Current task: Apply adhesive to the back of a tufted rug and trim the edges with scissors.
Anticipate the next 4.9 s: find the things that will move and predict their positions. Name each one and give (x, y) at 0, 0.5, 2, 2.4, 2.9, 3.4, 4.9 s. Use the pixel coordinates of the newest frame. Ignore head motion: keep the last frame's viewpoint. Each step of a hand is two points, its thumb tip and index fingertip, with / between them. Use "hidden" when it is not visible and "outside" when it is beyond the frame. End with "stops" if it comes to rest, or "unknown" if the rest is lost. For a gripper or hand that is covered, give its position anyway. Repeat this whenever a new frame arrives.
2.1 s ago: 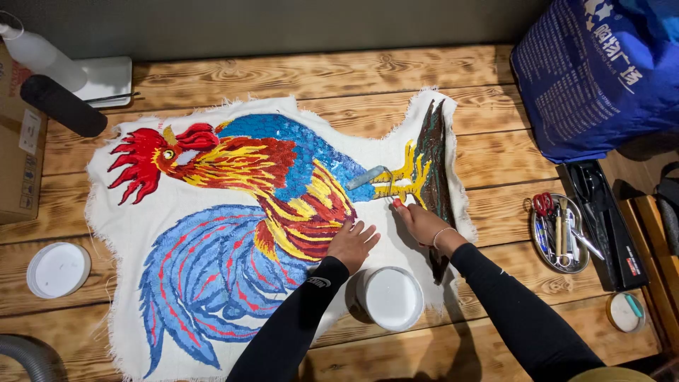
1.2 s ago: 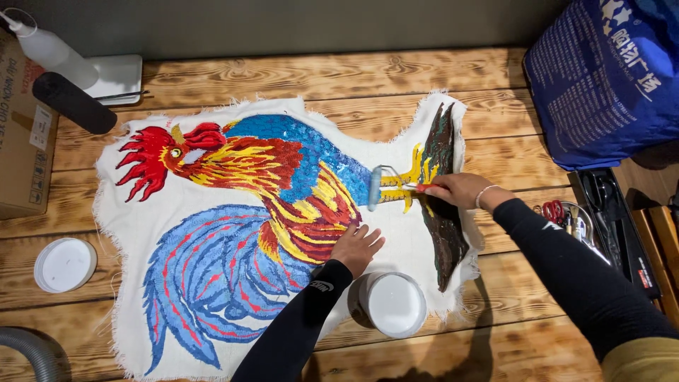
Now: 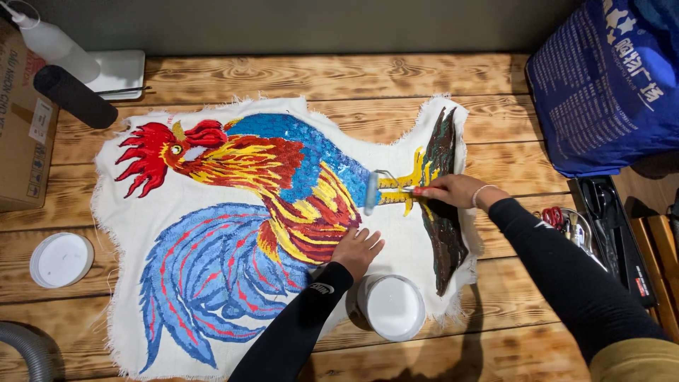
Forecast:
small paint roller with red handle: (393, 189) (396, 188) (390, 192) (359, 195) (352, 192) (344, 186) (339, 190)
right hand: (421, 193)/(428, 195) (426, 203)/(432, 207) (427, 207)/(430, 192) (396, 202)/(384, 189) (384, 203)/(378, 191) (366, 209)/(366, 203) (363, 202)/(360, 196)

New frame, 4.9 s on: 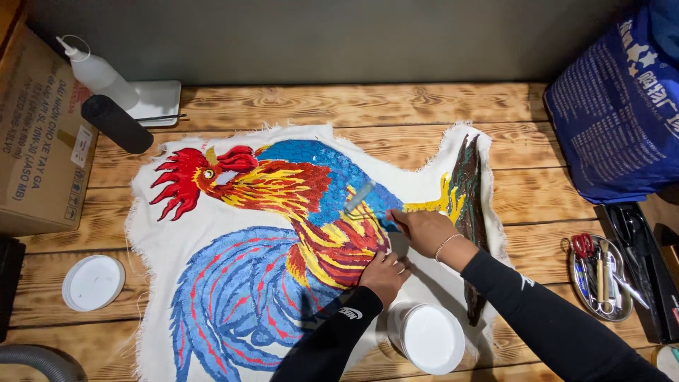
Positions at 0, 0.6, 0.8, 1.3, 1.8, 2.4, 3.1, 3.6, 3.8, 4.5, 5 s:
small paint roller with red handle: (371, 210) (376, 211) (348, 188) (349, 194) (353, 190) (367, 186) (474, 305) (481, 368) (484, 349) (499, 347) (512, 317)
round tub of white adhesive: (428, 337) (428, 337) (428, 337) (428, 337) (428, 337) (428, 337) (428, 341) (426, 347) (419, 342) (412, 343) (412, 343)
left hand: (397, 283)/(406, 270) (398, 282)/(407, 266) (399, 283)/(402, 274) (401, 283)/(405, 270) (395, 282)/(405, 269) (386, 290)/(396, 277) (432, 379)/(393, 321) (445, 366)/(392, 336) (430, 364)/(395, 361) outside (509, 350)/(493, 340)
right hand: (396, 223)/(391, 217) (401, 226)/(396, 220) (369, 201)/(373, 203) (379, 210)/(377, 206) (381, 205)/(378, 198) (391, 211)/(387, 195) (527, 350)/(514, 339) outside/(510, 363) (535, 380)/(523, 359) (537, 349)/(514, 361) (556, 324)/(528, 338)

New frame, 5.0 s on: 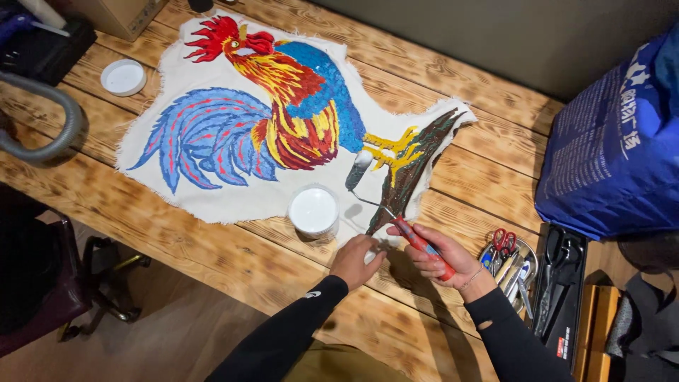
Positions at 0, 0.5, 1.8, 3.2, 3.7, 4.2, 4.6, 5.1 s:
small paint roller with red handle: (386, 208) (434, 160) (403, 152) (413, 157) (400, 161) (414, 155) (425, 160) (415, 153)
left hand: (383, 254)/(376, 245) (413, 207)/(398, 174) (407, 209)/(408, 190) (406, 210)/(409, 187) (406, 211)/(405, 194) (405, 210)/(409, 187) stops
right hand: (418, 228)/(391, 232) (452, 172)/(433, 176) (416, 178)/(421, 168) (425, 185)/(430, 173) (416, 191)/(420, 176) (425, 183)/(429, 173) (436, 189)/(440, 182) (425, 180)/(428, 174)

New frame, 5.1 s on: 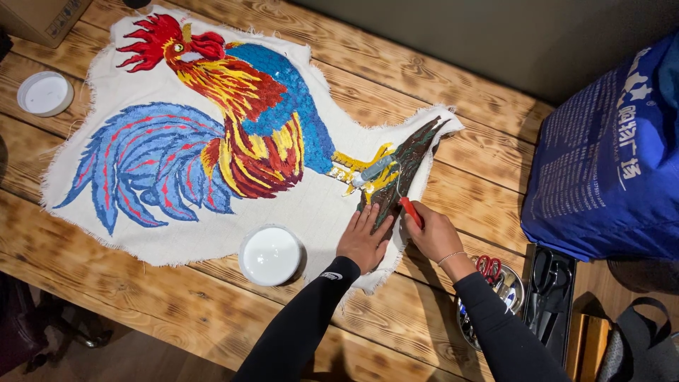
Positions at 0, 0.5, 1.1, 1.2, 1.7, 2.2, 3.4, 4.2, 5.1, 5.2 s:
small paint roller with red handle: (395, 184) (381, 164) (384, 162) (390, 167) (392, 166) (395, 166) (405, 172) (366, 146) stops
right hand: (406, 216)/(409, 207) (393, 194)/(398, 184) (397, 193)/(403, 181) (401, 198)/(406, 189) (407, 199)/(413, 184) (409, 200)/(414, 188) (422, 200)/(424, 191) (391, 163)/(391, 151) (400, 163)/(400, 150) (394, 159)/(394, 145)

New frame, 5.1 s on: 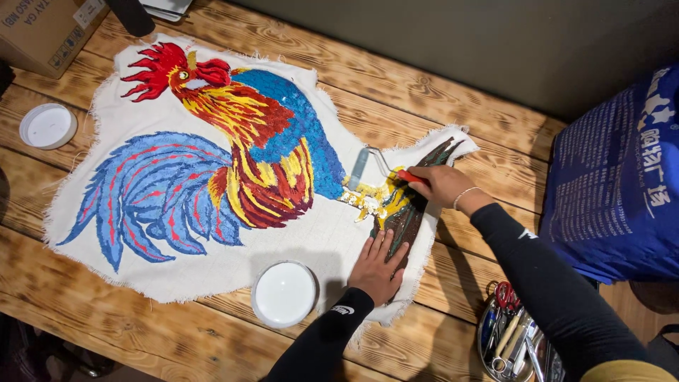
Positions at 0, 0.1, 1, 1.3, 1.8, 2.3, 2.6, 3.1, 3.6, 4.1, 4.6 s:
small paint roller with red handle: (382, 167) (378, 166) (383, 170) (417, 180) (427, 186) (407, 192) (383, 189) (419, 197) (386, 190) (379, 181) (385, 180)
right hand: (413, 188)/(412, 173) (407, 185)/(406, 169) (419, 187)/(417, 173) (451, 198)/(446, 186) (465, 205)/(459, 191) (439, 210)/(435, 198) (418, 206)/(414, 193) (452, 219)/(451, 204) (418, 215)/(417, 199) (408, 208)/(409, 194) (412, 204)/(415, 194)

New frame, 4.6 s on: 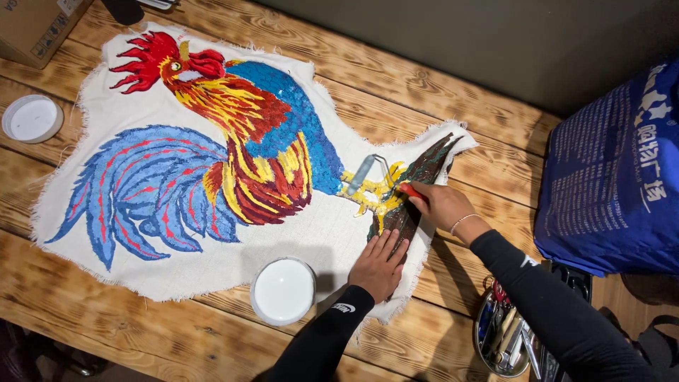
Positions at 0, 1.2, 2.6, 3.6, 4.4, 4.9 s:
small paint roller with red handle: (383, 175) (398, 189) (390, 191) (388, 187) (355, 240) (313, 296)
left hand: (401, 267)/(405, 239) (402, 268)/(406, 240) (403, 268)/(407, 241) (402, 272)/(405, 244) (398, 299)/(398, 267) (391, 306)/(385, 284)
right hand: (410, 198)/(412, 188) (432, 211)/(427, 194) (424, 204)/(417, 188) (422, 194)/(415, 178) (403, 273)/(394, 248) (361, 323)/(349, 298)

